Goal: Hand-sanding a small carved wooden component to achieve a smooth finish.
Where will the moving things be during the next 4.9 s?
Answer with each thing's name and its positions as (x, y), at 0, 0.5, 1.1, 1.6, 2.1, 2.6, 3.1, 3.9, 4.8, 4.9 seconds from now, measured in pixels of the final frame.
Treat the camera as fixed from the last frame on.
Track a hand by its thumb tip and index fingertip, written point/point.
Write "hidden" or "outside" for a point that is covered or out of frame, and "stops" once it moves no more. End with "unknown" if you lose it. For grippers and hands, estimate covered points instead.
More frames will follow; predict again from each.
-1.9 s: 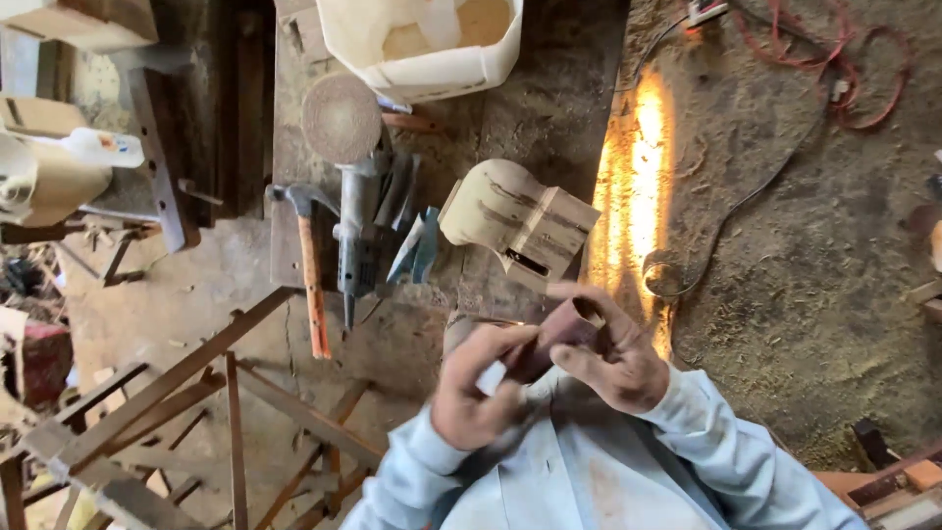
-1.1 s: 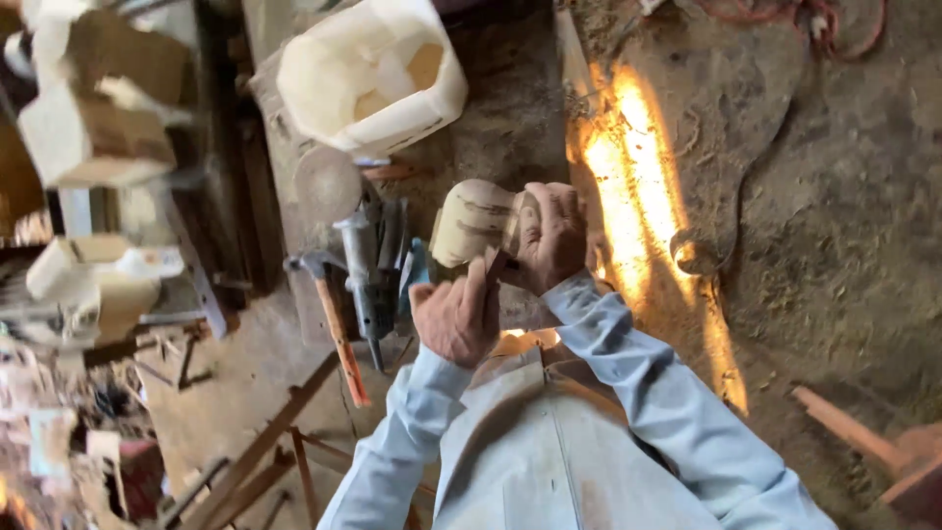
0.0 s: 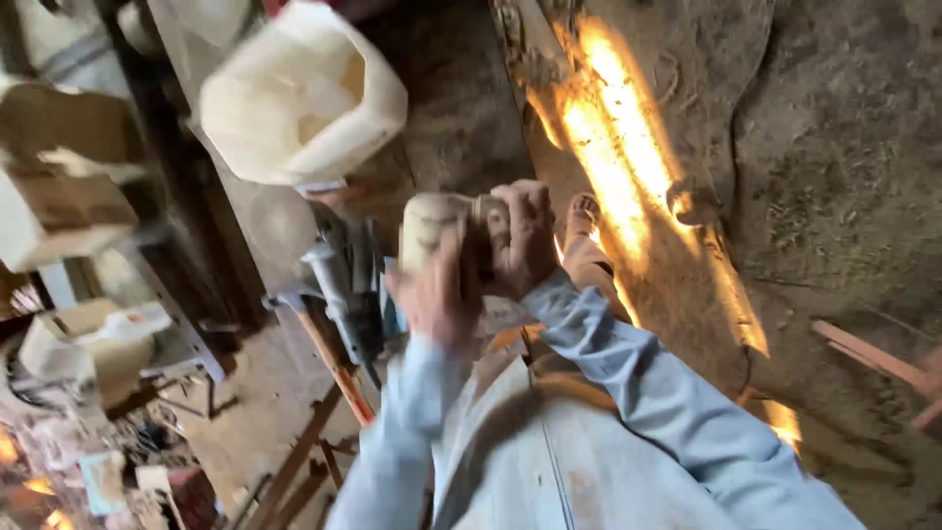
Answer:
folded reddish-brown sandpaper: (471, 253) (469, 229) (477, 223) (465, 266) (465, 222) (460, 240) (450, 246) (364, 356) (454, 280) (466, 245)
left hand: (480, 257)/(467, 215) (483, 229)/(470, 190) (480, 236)/(466, 205) (476, 254)/(467, 222) (471, 222)/(456, 189) (473, 225)/(463, 192) (448, 235)/(448, 201) (372, 363)/(332, 330) (462, 271)/(446, 241) (465, 241)/(455, 211)
right hand: (494, 214)/(494, 196) (495, 218)/(493, 198) (488, 211)/(485, 196) (499, 204)/(492, 191) (495, 207)/(490, 191) (491, 203)/(488, 194) (486, 206)/(485, 193) (472, 354)/(482, 352) (485, 186)/(483, 193) (484, 186)/(482, 193)

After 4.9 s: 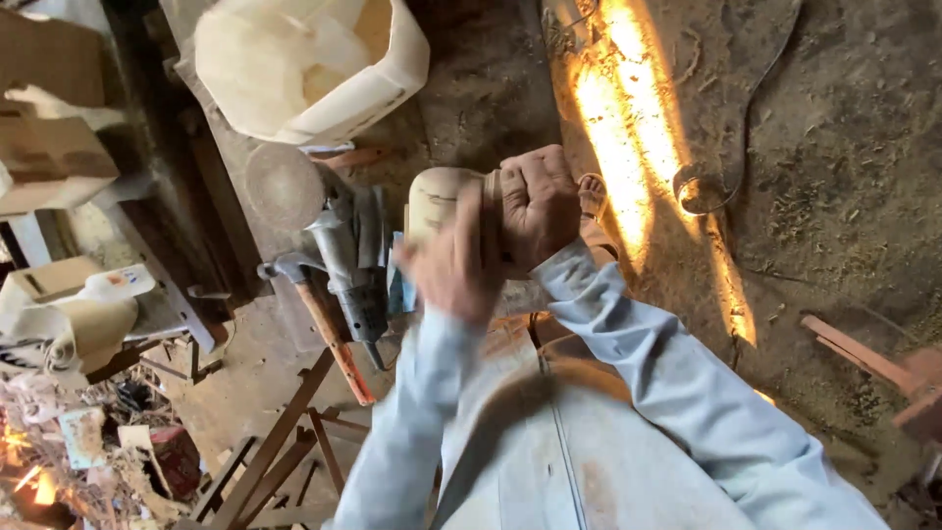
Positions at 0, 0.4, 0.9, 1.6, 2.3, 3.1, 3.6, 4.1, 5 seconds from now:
carved pale wooden block: (478, 209) (486, 211) (489, 209) (483, 209) (483, 212) (474, 217) (473, 212) (475, 213) (454, 229)
folded reddish-brown sandpaper: (487, 228) (485, 193) (486, 238) (477, 202) (483, 217) (487, 268) (478, 220) (481, 257) (422, 334)
left hand: (486, 223)/(477, 189) (494, 209)/(477, 171) (485, 214)/(472, 183) (492, 181)/(470, 158) (489, 201)/(479, 163) (491, 235)/(489, 220) (486, 214)/(473, 192) (486, 245)/(469, 211) (429, 336)/(400, 311)
right hand: (508, 163)/(504, 170) (512, 163)/(510, 172) (531, 161)/(526, 187) (518, 166)/(511, 182) (518, 164)/(516, 184) (512, 162)/(515, 177) (507, 162)/(512, 180) (516, 164)/(519, 182) (498, 183)/(490, 156)

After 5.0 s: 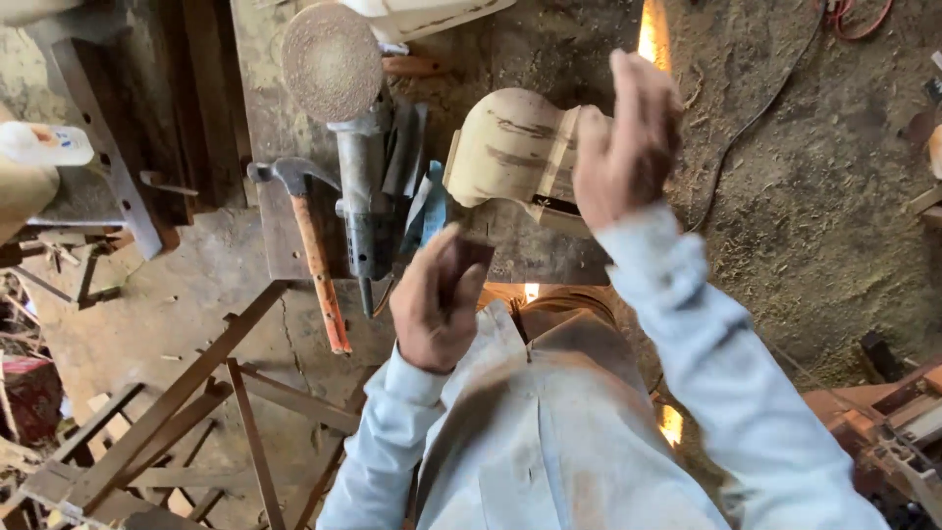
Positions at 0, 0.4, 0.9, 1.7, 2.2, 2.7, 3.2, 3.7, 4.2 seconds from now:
carved pale wooden block: (530, 155) (545, 149) (550, 145) (558, 148) (560, 151) (547, 147) (550, 152) (549, 146) (537, 151)
folded reddish-brown sandpaper: (465, 265) (534, 165) (519, 202) (524, 199) (536, 165) (531, 186) (492, 224) (505, 184) (432, 125)
left hand: (472, 269)/(447, 233) (542, 162)/(540, 127) (535, 188)/(530, 157) (542, 181)/(523, 155) (543, 164)/(531, 134) (540, 160)/(531, 131) (500, 217)/(481, 207) (511, 181)/(494, 153) (442, 131)/(427, 100)
right hand: (599, 111)/(603, 77) (603, 91)/(588, 119) (601, 91)/(598, 117) (596, 92)/(597, 120) (602, 95)/(605, 127) (593, 98)/(599, 126) (602, 90)/(601, 119) stops

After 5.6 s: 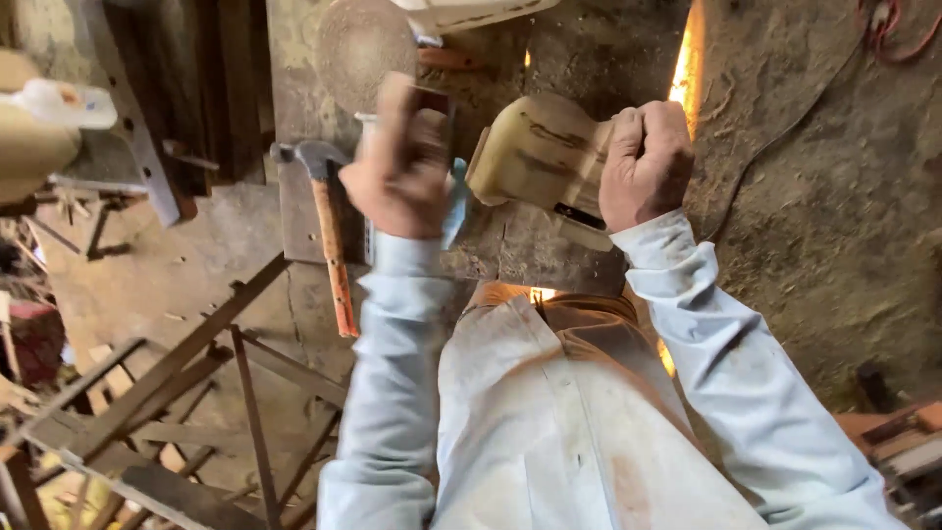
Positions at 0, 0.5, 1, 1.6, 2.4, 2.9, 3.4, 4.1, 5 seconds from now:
carved pale wooden block: (551, 165) (548, 172) (550, 172) (541, 177) (547, 178) (553, 180) (529, 182) (549, 172) (542, 168)
folded reddish-brown sandpaper: (428, 125) (489, 330) (507, 201) (463, 174) (532, 204) (492, 196) (456, 309) (519, 239) (540, 210)
left hand: (448, 155)/(428, 131) (472, 317)/(459, 293) (527, 191)/(496, 176) (458, 190)/(450, 164) (515, 195)/(495, 179) (486, 184)/(473, 175) (439, 304)/(417, 292) (535, 235)/(507, 208) (546, 205)/(535, 168)
right hand: (640, 112)/(630, 138) (579, 148)/(580, 101) (532, 107)/(541, 112) (534, 114)/(542, 116) (536, 108)/(538, 113) (532, 111)/(532, 116) (527, 259)/(507, 210) (584, 119)/(619, 151) (601, 87)/(579, 99)

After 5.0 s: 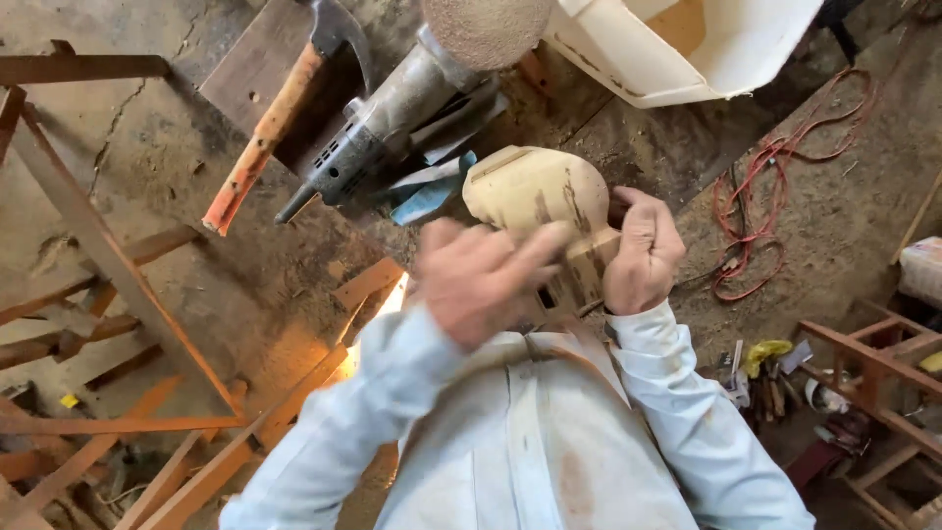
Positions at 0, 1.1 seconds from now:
carved pale wooden block: (548, 218) (525, 225)
right hand: (646, 197)/(616, 188) (657, 203)/(644, 189)

